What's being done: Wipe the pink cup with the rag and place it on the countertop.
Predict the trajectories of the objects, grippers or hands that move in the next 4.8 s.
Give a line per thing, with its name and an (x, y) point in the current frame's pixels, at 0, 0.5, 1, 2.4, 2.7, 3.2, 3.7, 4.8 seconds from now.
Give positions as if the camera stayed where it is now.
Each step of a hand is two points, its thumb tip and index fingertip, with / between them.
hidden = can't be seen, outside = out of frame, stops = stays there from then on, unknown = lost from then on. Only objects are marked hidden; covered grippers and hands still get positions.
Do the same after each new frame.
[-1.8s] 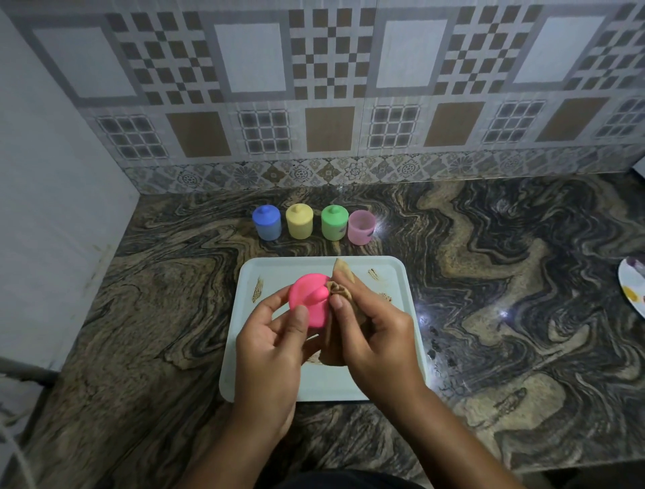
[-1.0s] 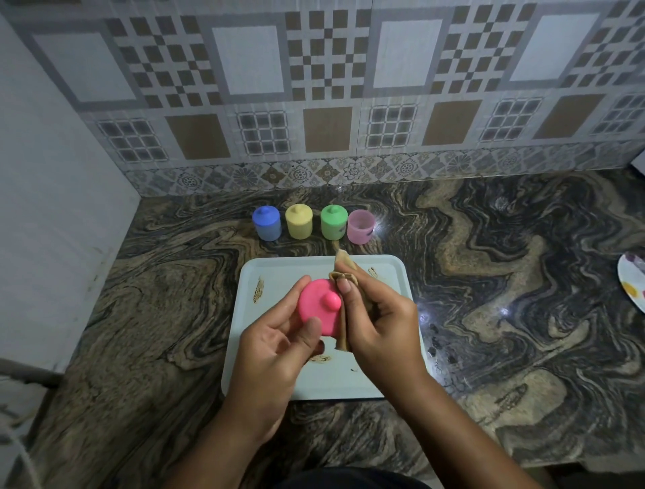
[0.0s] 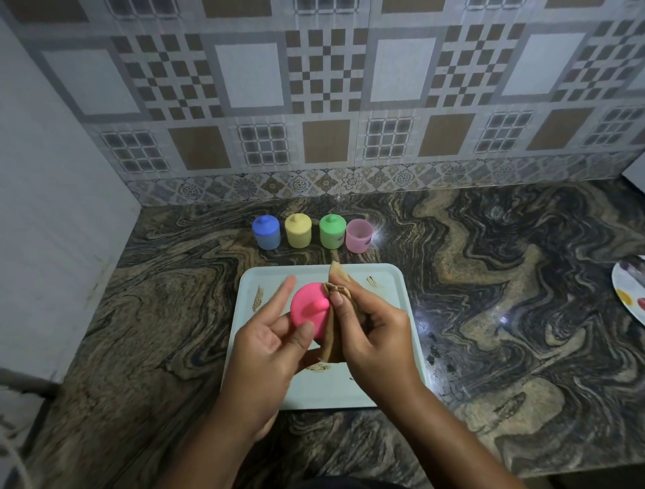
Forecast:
pink cup lid: (311, 310) (316, 309) (320, 311) (318, 318) (303, 296) (346, 234) (365, 225) (366, 226)
tan rag: (335, 315) (339, 314) (342, 318) (345, 317) (362, 303) (381, 234) (392, 212) (399, 218)
left hand: (317, 324)/(300, 277) (313, 320)/(305, 277) (316, 321)/(313, 283) (321, 317)/(323, 299) (302, 291)/(304, 278) (343, 232)/(343, 224) (363, 221)/(362, 216) (364, 222)/(361, 215)
right hand: (336, 296)/(331, 272) (341, 292)/(335, 271) (344, 292)/(338, 275) (351, 293)/(350, 269) (366, 288)/(365, 263) (378, 245)/(379, 229) (388, 221)/(390, 212) (397, 215)/(399, 210)

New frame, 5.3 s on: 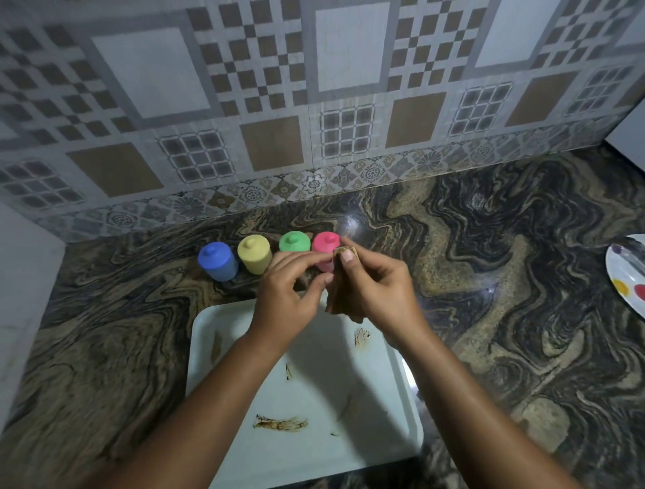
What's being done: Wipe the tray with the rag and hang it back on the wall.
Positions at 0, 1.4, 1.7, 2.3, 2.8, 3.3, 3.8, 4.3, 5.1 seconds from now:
pink cup lid: (326, 242) (326, 242) (332, 244) (333, 247) (335, 252) (334, 253) (329, 256) stops
pink cup: (326, 262) (324, 268) (332, 262) (333, 265) (336, 271) (336, 271) (330, 271) stops
tan rag: (344, 288) (338, 298) (348, 268) (354, 264) (358, 265) (361, 265) (304, 329) (229, 399) (227, 386)
left hand: (324, 273)/(326, 255) (310, 276)/(306, 266) (331, 237)/(328, 221) (331, 240)/(322, 235) (334, 247)/(326, 241) (331, 245)/(330, 232) (285, 307)/(276, 278) (198, 374)/(207, 368) (201, 396)/(211, 376)
right hand: (345, 253)/(335, 242) (336, 269)/(334, 255) (351, 245)/(352, 238) (355, 243)/(356, 235) (362, 243)/(362, 235) (365, 241)/(365, 234) (313, 285)/(304, 321) (249, 365)/(244, 346) (225, 356)/(232, 320)

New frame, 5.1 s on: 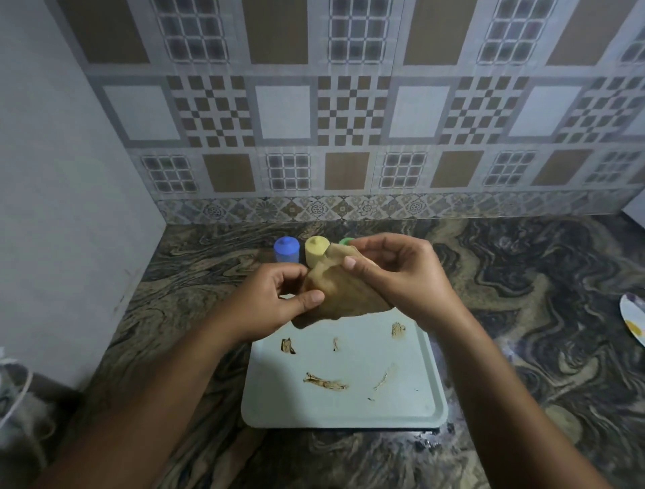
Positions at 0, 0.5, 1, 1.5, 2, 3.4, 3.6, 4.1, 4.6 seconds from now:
tan rag: (338, 289) (367, 296) (346, 311) (339, 302) (341, 337) (320, 319) (321, 321) (292, 340) (369, 327)
left hand: (320, 293)/(319, 290) (371, 319)/(358, 295) (336, 284)/(338, 283) (283, 300)/(302, 298) (320, 333)/(314, 304) (272, 325)/(272, 312) (260, 326)/(256, 304) (255, 333)/(254, 307) (255, 333)/(253, 305)
right hand: (348, 261)/(349, 247) (358, 260)/(359, 250) (334, 317)/(343, 302) (400, 291)/(398, 271) (371, 328)/(376, 308) (353, 330)/(349, 329) (309, 325)/(336, 307) (283, 362)/(272, 341) (353, 339)/(356, 319)

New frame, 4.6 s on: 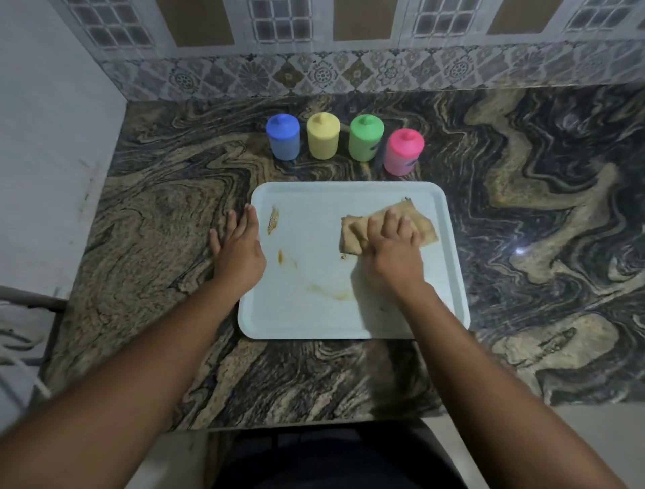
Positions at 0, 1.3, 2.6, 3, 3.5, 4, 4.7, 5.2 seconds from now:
tan rag: (386, 229) (352, 251) (404, 241) (296, 263) (278, 221) (281, 241) (295, 262) (353, 276)
right hand: (367, 243)/(371, 220) (362, 270)/(344, 246) (397, 246)/(401, 223) (297, 284)/(283, 264) (268, 248)/(255, 225) (287, 270)/(263, 247) (314, 273)/(287, 254) (368, 302)/(344, 269)

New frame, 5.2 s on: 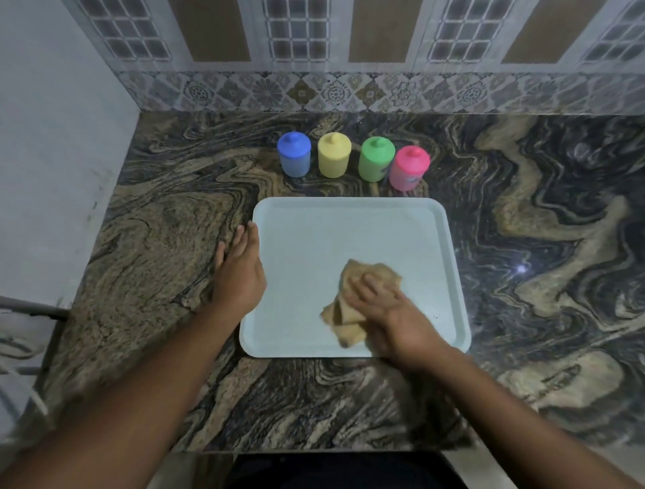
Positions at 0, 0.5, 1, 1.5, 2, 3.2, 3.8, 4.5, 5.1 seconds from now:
tan rag: (358, 299) (327, 316) (310, 311) (373, 309) (299, 297) (334, 257) (349, 258) (348, 257) (73, 166)
left hand: (251, 255)/(247, 222) (254, 255)/(250, 222) (252, 256)/(249, 222) (252, 255)/(248, 223) (256, 258)/(253, 224) (256, 257)/(252, 223) (332, 271)/(334, 267) (321, 282)/(320, 283) outside/(7, 56)
right hand: (372, 327)/(349, 291) (342, 349)/(313, 320) (321, 345)/(304, 304) (380, 340)/(369, 300) (304, 322)/(290, 284) (326, 275)/(323, 245) (371, 246)/(367, 225) (376, 254)/(371, 248) (203, 71)/(167, 52)

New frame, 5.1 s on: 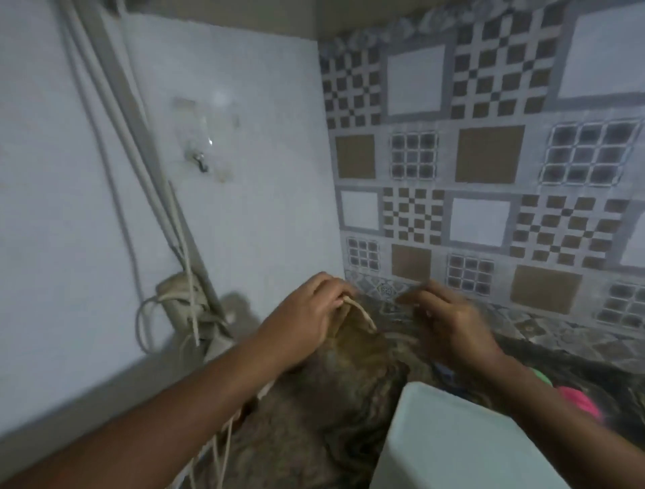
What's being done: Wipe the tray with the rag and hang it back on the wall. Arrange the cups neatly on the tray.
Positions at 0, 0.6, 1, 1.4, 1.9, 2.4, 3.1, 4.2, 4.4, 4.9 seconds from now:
tan rag: (353, 333) (245, 265) (229, 209) (203, 171) (211, 200) (218, 196) (211, 194) hidden hidden hidden
blue lidded cup: (441, 350) (441, 350) (441, 350) (441, 350) (441, 350) (441, 350) (441, 350) (448, 351) (441, 344) (421, 386)
yellow lidded cup: (478, 364) (478, 364) hidden hidden hidden hidden hidden (471, 360) (471, 355) (450, 397)
left hand: (340, 300)/(352, 293) (232, 237)/(242, 237) (218, 202)/(219, 191) (186, 150)/(173, 147) (179, 205)/(186, 187) (215, 229)/(219, 238) (327, 285)/(323, 265) (444, 358)/(449, 333) (441, 351)/(445, 325) (418, 399)/(423, 370)
right hand: (413, 309)/(399, 297) (279, 268)/(269, 264) (268, 201)/(245, 183) (234, 158)/(209, 146) (215, 178)/(209, 171) (248, 212)/(236, 216) (349, 266)/(352, 252) (473, 368)/(471, 345) (474, 366)/(469, 341) (453, 413)/(448, 379)

